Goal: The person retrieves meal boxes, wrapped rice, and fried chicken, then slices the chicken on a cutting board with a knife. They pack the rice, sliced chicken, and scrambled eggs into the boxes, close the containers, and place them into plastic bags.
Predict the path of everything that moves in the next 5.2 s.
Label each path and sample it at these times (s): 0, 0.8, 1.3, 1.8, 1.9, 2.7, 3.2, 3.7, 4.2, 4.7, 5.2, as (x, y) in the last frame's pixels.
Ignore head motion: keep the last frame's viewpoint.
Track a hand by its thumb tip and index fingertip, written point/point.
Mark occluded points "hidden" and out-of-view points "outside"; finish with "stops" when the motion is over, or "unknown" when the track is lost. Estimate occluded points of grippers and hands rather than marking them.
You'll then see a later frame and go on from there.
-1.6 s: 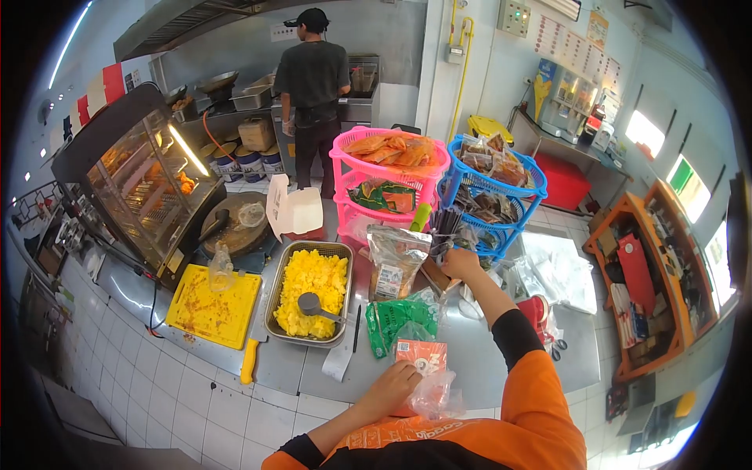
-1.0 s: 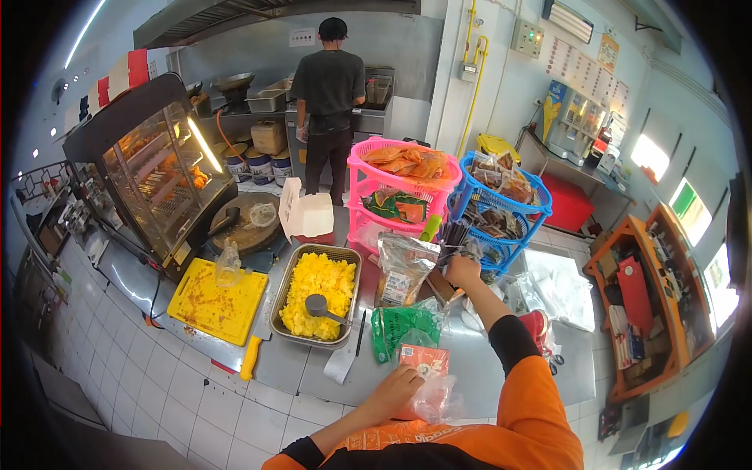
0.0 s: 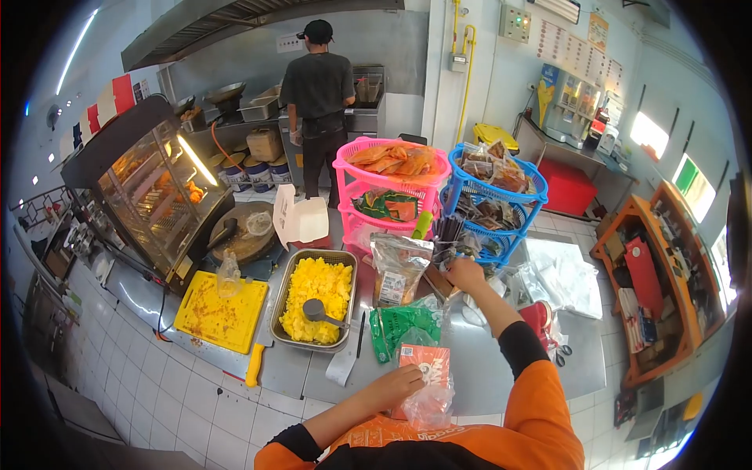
clear plastic bag: (429, 402) (433, 389) (431, 392) (437, 396) (437, 397) (436, 399) (436, 399) (430, 376) (428, 353) (430, 355) (422, 349)
left hand: (412, 392)/(421, 386) (407, 378)/(420, 377) (411, 395)/(419, 383) (419, 393)/(425, 383) (419, 393)/(426, 383) (425, 405)/(431, 381) (420, 387)/(426, 379) (418, 381)/(423, 372) (419, 367)/(427, 351) (418, 367)/(428, 355) (419, 371)/(423, 364)
right hand: (447, 275)/(450, 271) (450, 253)/(452, 255) (441, 344)/(437, 340) (440, 380)/(437, 372) (440, 383)/(435, 373) (439, 379)/(440, 374) (448, 372)/(446, 367) (438, 382)/(443, 373) (413, 389)/(411, 380) (407, 385)/(407, 376) (420, 384)/(418, 378)

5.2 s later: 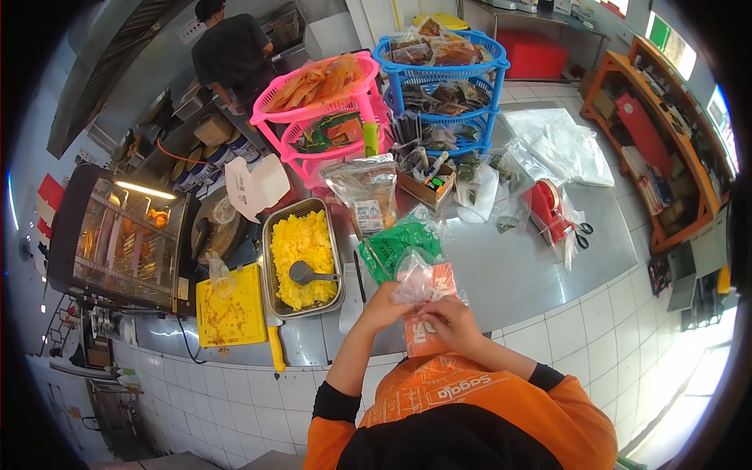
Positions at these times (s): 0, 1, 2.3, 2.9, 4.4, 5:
clear plastic bag: (417, 280) (418, 313) (414, 294) (405, 303) (420, 296) (420, 296)
white paper receipt: (350, 303) (350, 303) (350, 303) (350, 303) (522, 276) (514, 275)
left hand: (422, 305)/(425, 295) (424, 322)/(425, 308) (426, 315)/(422, 293) (411, 308)/(397, 291) (553, 260)/(547, 250) (572, 245)/(568, 239)
right hand: (427, 320)/(423, 314) (437, 314)/(442, 300) (440, 307)/(440, 299) (442, 335)/(447, 329) (549, 287)/(542, 275) (561, 308)/(553, 311)

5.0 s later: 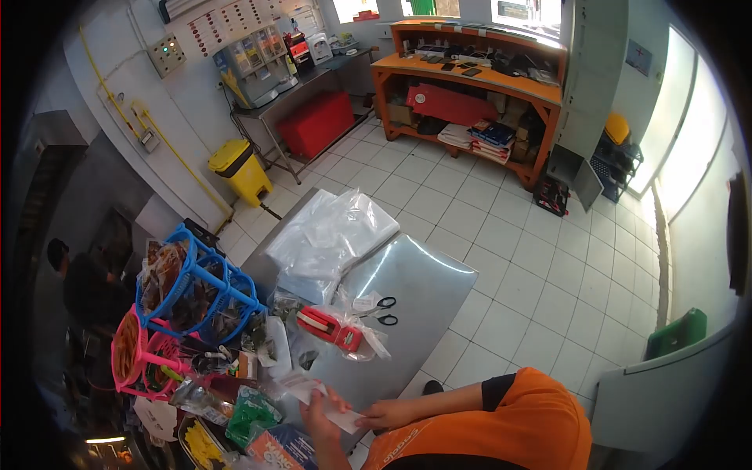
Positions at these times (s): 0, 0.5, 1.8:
white paper receipt: (325, 405) (362, 392) (392, 364)
left hand: (308, 391)/(311, 381) (362, 397)/(365, 383) (385, 359)/(406, 349)
right hand: (360, 425)/(364, 424) (349, 354)/(344, 325) (432, 362)/(434, 362)

